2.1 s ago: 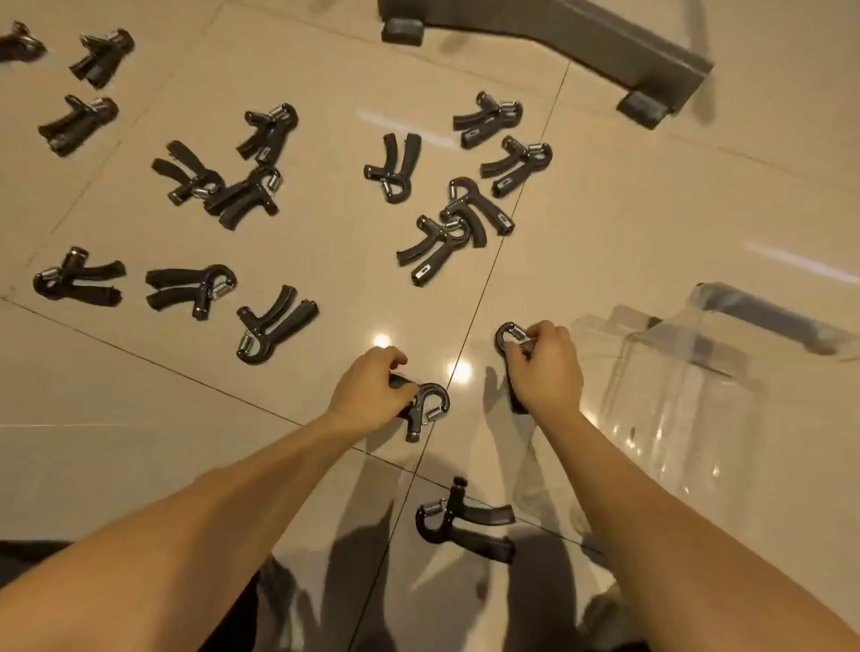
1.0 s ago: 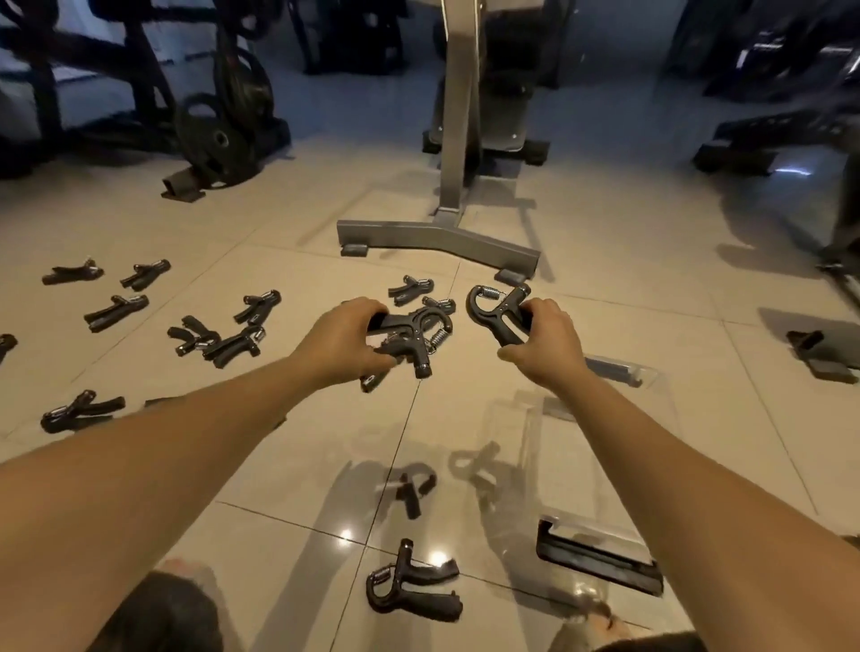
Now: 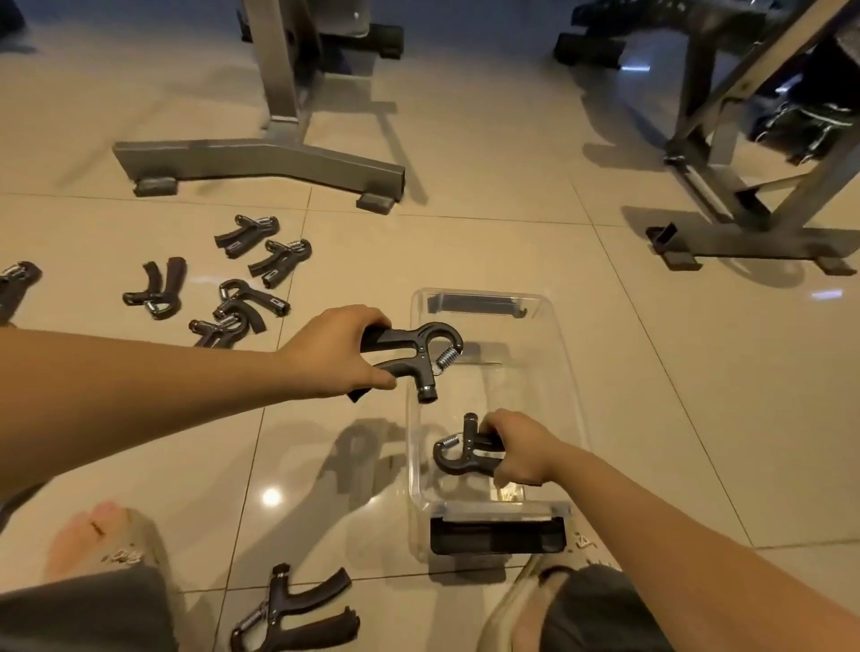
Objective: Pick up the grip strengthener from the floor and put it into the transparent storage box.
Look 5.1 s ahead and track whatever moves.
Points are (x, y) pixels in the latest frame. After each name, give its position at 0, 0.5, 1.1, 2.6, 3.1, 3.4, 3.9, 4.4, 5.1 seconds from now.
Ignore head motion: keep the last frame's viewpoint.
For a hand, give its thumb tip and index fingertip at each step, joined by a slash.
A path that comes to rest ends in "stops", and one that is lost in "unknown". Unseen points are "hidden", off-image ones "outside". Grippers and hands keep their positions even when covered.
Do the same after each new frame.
black grip strengthener: (472, 453) (462, 482) stops
black grip strengthener: (413, 356) (431, 358) (414, 333) (423, 342) (409, 304) (396, 327) (412, 322) (466, 403) (465, 429)
left hand: (399, 378)/(392, 331) (417, 377)/(414, 331) (402, 355)/(394, 311) (384, 332)/(389, 308) (372, 291)/(377, 271) (368, 298)/(364, 303) (389, 286)/(378, 308) (419, 409)/(416, 325) (419, 405)/(423, 320)
right hand: (492, 485)/(485, 443) (482, 493)/(472, 460) (460, 415)/(462, 392) (441, 292)/(449, 290) (404, 303)/(414, 280) (416, 314)/(410, 302) (418, 342)/(423, 285) (477, 424)/(479, 383) (480, 432)/(471, 399)

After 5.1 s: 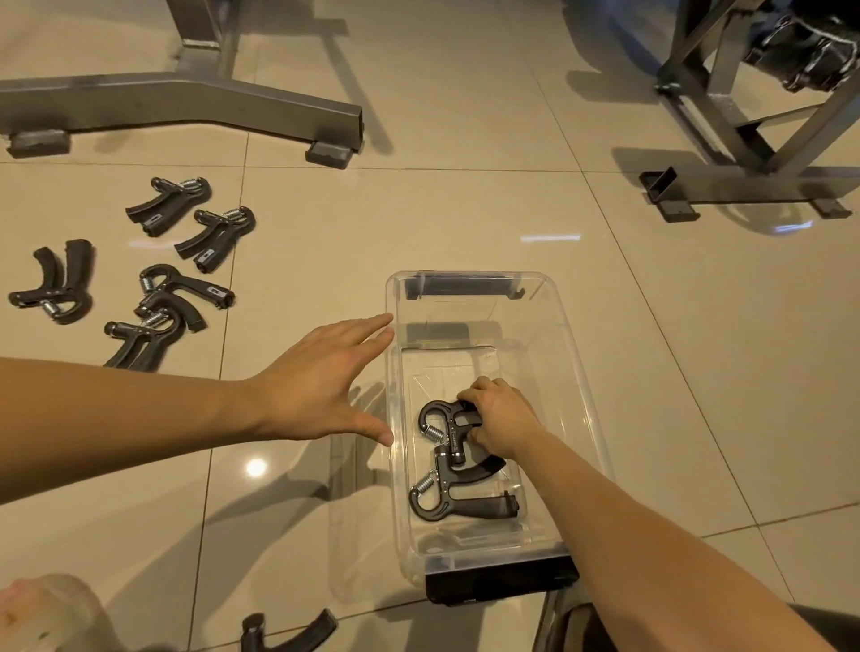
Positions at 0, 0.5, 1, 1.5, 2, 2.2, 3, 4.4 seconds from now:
black grip strengthener: (282, 636) (282, 636) (282, 636) (282, 636) (282, 636) (282, 636) (207, 551) (362, 310)
black grip strengthener: outside outside outside outside outside outside outside (235, 224)
left hand: (401, 438)/(398, 319) (400, 439)/(400, 319) (402, 440)/(402, 321) (369, 460)/(381, 345) (101, 523)/(99, 436) (3, 589)/(16, 513) outside (134, 277)/(145, 136)
right hand: (470, 431)/(459, 392) (466, 451)/(465, 395) (475, 460)/(464, 394) (461, 402)/(468, 347) (188, 466)/(182, 421) outside/(153, 571) (197, 606)/(214, 560) (364, 354)/(378, 294)

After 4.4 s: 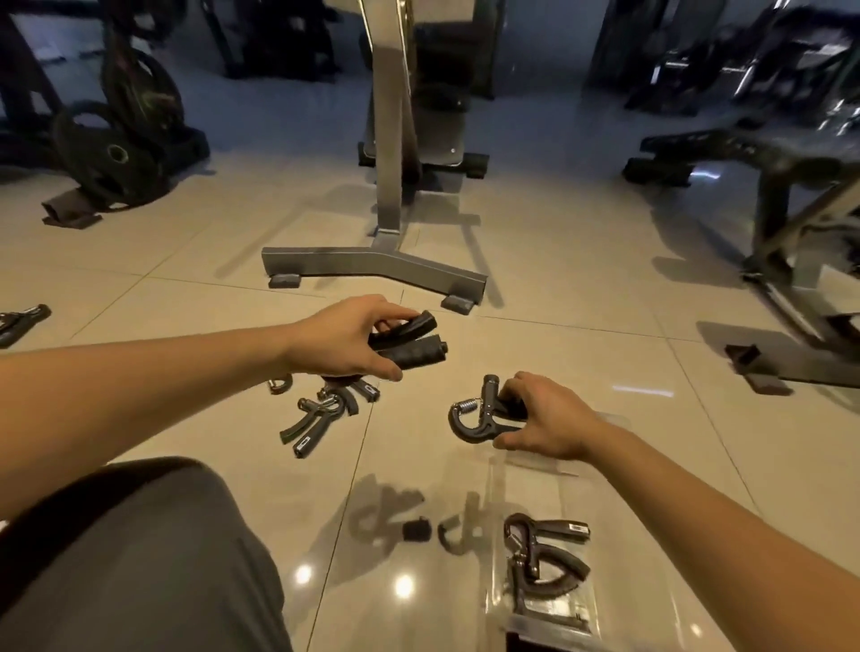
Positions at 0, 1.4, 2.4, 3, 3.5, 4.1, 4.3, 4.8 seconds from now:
black grip strengthener: (488, 414) (518, 494) (562, 480) (562, 480) (562, 480) (562, 480) hidden hidden
black grip strengthener: (402, 345) (522, 409) (529, 415) (544, 372) (569, 398) (549, 485) (539, 489) (533, 487)
left hand: (404, 373)/(416, 312) (523, 441)/(519, 384) (528, 447)/(526, 396) (517, 397)/(495, 349) (555, 410)/(536, 378) (519, 500)/(506, 424) stops
right hand: (491, 440)/(503, 404) (531, 503)/(535, 479) (542, 405)/(543, 406) (577, 372)/(570, 373) (579, 432)/(577, 382) (584, 499)/(573, 475) (572, 510)/(556, 475) (563, 510)/(545, 472)

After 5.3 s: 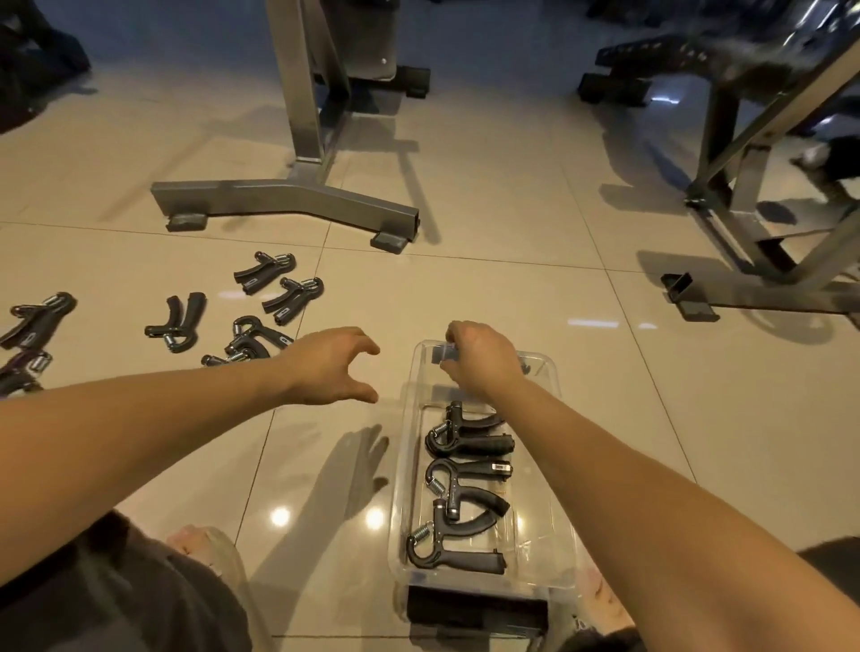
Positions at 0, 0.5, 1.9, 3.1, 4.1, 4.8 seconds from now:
black grip strengthener: (258, 335) (258, 335) (246, 340) (491, 390) (454, 464) (431, 439)
black grip strengthener: (228, 358) (228, 358) (194, 377) (389, 416) (404, 422) (398, 398)
left hand: (383, 396)/(378, 348) (150, 337)/(145, 315) (197, 395)/(177, 383) (385, 441)/(383, 403) (402, 449)/(396, 409) (403, 426)/(388, 389)
right hand: (448, 357)/(453, 340) (275, 334)/(285, 316) (261, 362)/(283, 343) (507, 431)/(520, 390) (483, 492)/(471, 448) (453, 366)/(447, 388)

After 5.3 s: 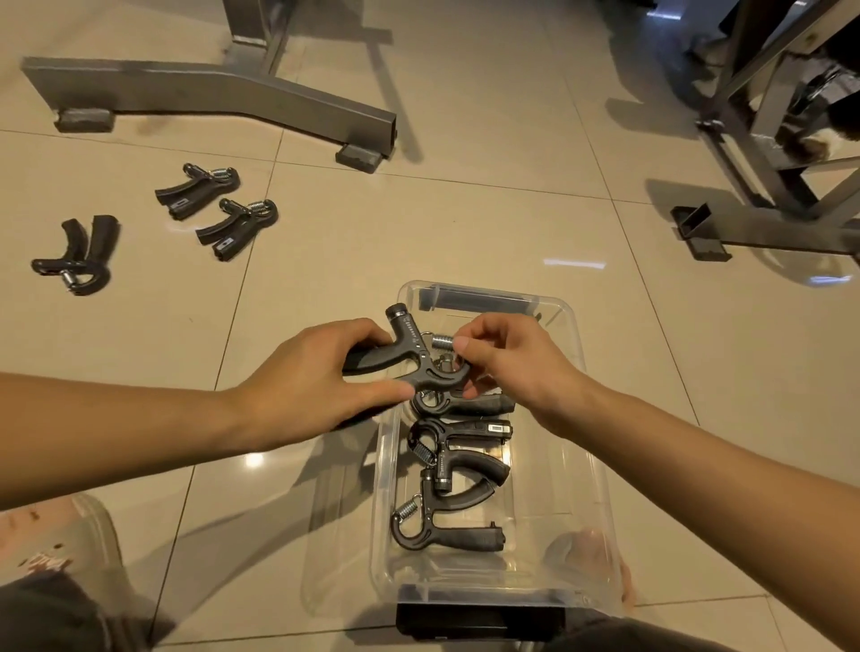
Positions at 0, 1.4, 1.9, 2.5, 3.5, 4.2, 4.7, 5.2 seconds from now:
black grip strengthener: (407, 360) (400, 378) (415, 412) (432, 517) (446, 518) stops
left hand: (414, 379)/(397, 357) (407, 355)/(395, 343) (402, 372)/(402, 336) (399, 480)/(410, 353) (372, 480)/(399, 346) (17, 101)/(33, 15) (111, 148)/(110, 113) (194, 192)/(180, 176)
right hand: (458, 343)/(455, 351) (440, 357)/(420, 350) (434, 445)/(437, 397) (455, 536)/(451, 491) (450, 454)/(463, 430) (225, 80)/(271, 16) (174, 162)/(224, 163) (224, 213)/(266, 222)

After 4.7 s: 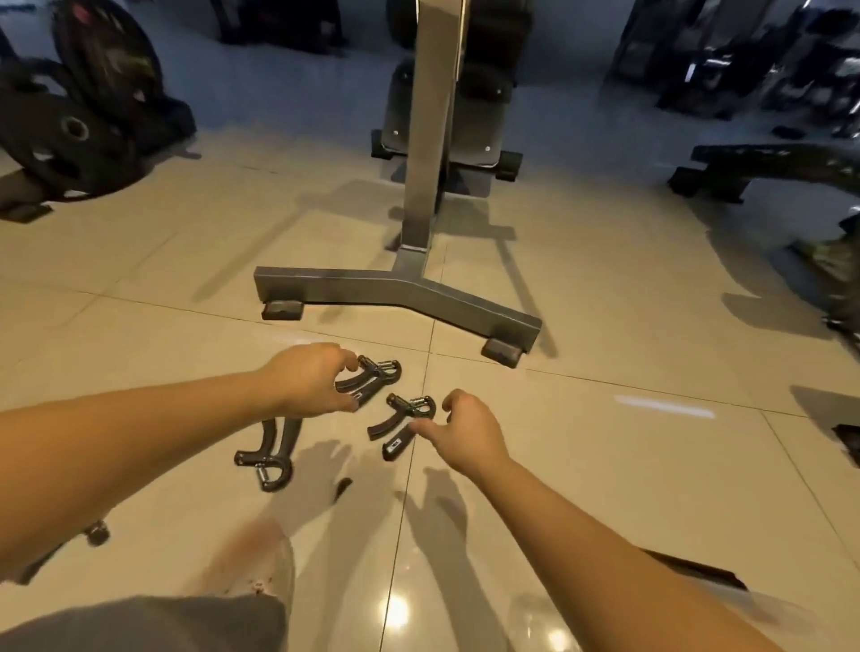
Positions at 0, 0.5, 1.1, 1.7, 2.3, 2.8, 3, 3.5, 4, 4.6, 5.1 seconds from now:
black grip strengthener: (402, 423) (403, 419) (398, 433) (493, 450) outside outside outside outside outside outside outside
black grip strengthener: (368, 379) (372, 373) (369, 382) (432, 386) (629, 584) outside outside outside outside outside outside
left hand: (363, 401)/(358, 362) (373, 391)/(358, 370) (366, 410)/(354, 382) (443, 421)/(421, 390) outside/(608, 592) outside outside outside outside outside outside
right hand: (411, 416)/(442, 409) (394, 412)/(427, 419) (409, 447)/(398, 418) (498, 474)/(491, 437) outside/(745, 622) outside outside outside outside outside/(665, 626) outside

